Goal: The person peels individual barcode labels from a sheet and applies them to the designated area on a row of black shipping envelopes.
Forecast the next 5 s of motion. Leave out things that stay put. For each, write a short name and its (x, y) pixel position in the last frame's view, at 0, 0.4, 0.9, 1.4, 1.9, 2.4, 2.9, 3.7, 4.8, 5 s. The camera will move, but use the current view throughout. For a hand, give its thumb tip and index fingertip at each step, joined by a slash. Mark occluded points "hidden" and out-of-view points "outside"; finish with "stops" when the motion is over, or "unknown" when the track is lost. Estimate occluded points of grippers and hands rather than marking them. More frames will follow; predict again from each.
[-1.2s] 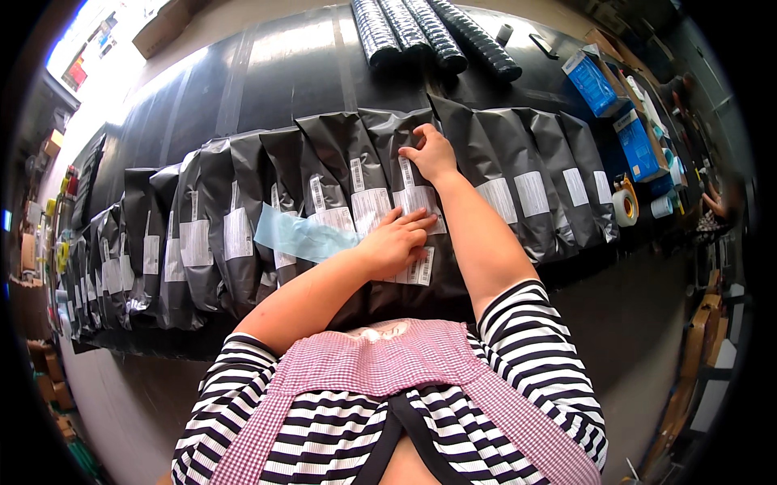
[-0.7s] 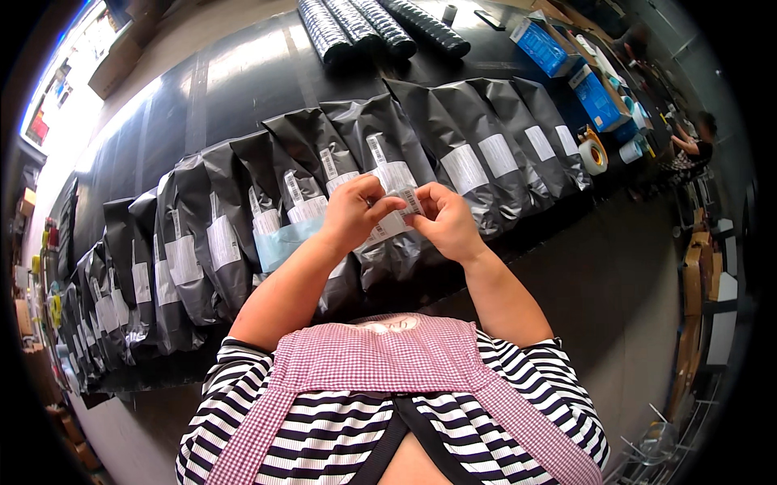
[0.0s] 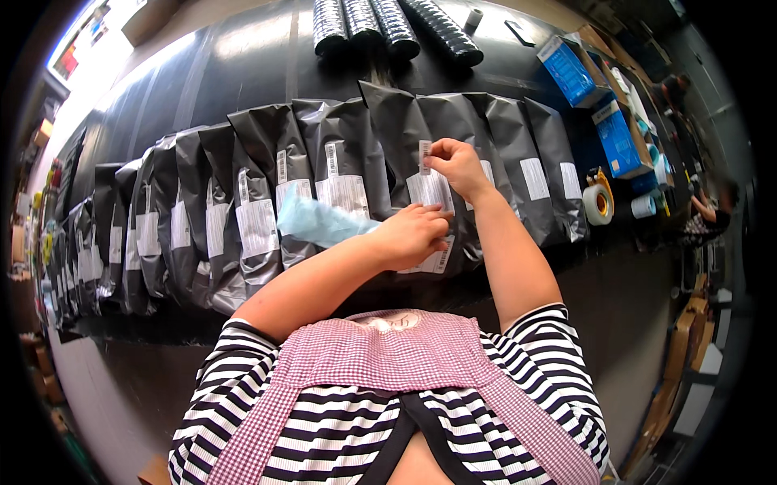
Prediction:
light blue label backing strip: (346, 227) (359, 232) (354, 234) (348, 237) (381, 207) (405, 200) (399, 203) (396, 199) (413, 206) (420, 210)
small white barcode label: hidden hidden hidden hidden (476, 203) (472, 150) (464, 151) (471, 147) stops
left hand: (440, 249)/(435, 238) (441, 251)/(433, 246) (441, 252)/(433, 247) (441, 241)/(431, 234) (461, 203)/(450, 196) (484, 224)/(481, 216) (482, 226)/(479, 219) (482, 213)/(476, 208) (494, 213)/(492, 202) (506, 217)/(494, 206)
right hand: (428, 159)/(427, 156) (419, 160)/(418, 157) (418, 167)/(417, 148) (428, 151)/(434, 142) (471, 215)/(471, 201) (477, 151)/(475, 148) (469, 154)/(468, 149) (486, 135)/(487, 133) (505, 224)/(507, 212) (509, 227)/(514, 217)

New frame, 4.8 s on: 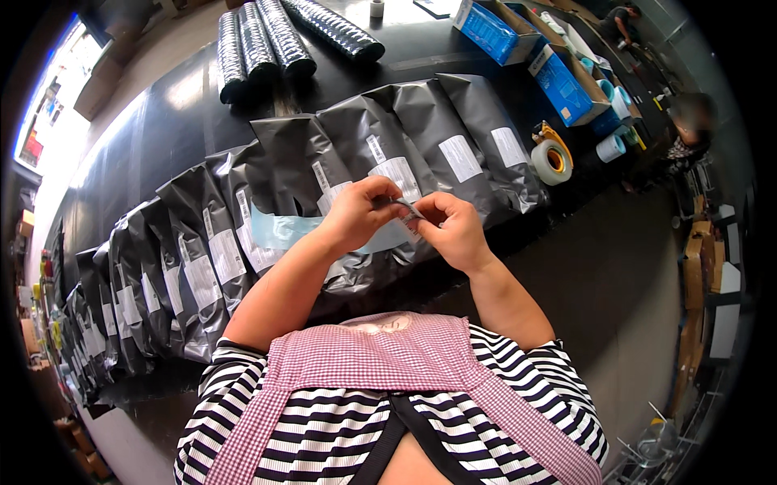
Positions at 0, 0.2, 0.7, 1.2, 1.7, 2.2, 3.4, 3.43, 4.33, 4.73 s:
light blue label backing strip: (310, 232) (316, 234) (334, 238) (384, 211) (381, 218) (386, 215) (428, 169) (426, 168) (435, 176) (435, 177)
small white barcode label: (410, 210) (417, 215) (429, 201) (467, 127) (435, 133) (431, 135) (443, 126) stops
small white barcode label: hidden hidden hidden (475, 182) (480, 201) (479, 201) (506, 153) (506, 153) (492, 119) (487, 122)
left hand: (401, 212)/(396, 201) (410, 214)/(395, 206) (428, 203)/(418, 201) (472, 179)/(461, 177) (474, 199)/(470, 190) (473, 199)/(469, 192) (498, 155)/(487, 154) (497, 155)/(486, 153) (512, 192)/(510, 189) (512, 193)/(509, 189)
right hand: (413, 221)/(414, 208) (417, 224)/(420, 211) (438, 197)/(438, 196) (473, 123)/(470, 121) (440, 132)/(438, 127) (432, 133)/(433, 115) (504, 157)/(504, 155) (505, 154)/(504, 154) (490, 125)/(490, 120) (481, 117)/(486, 97)

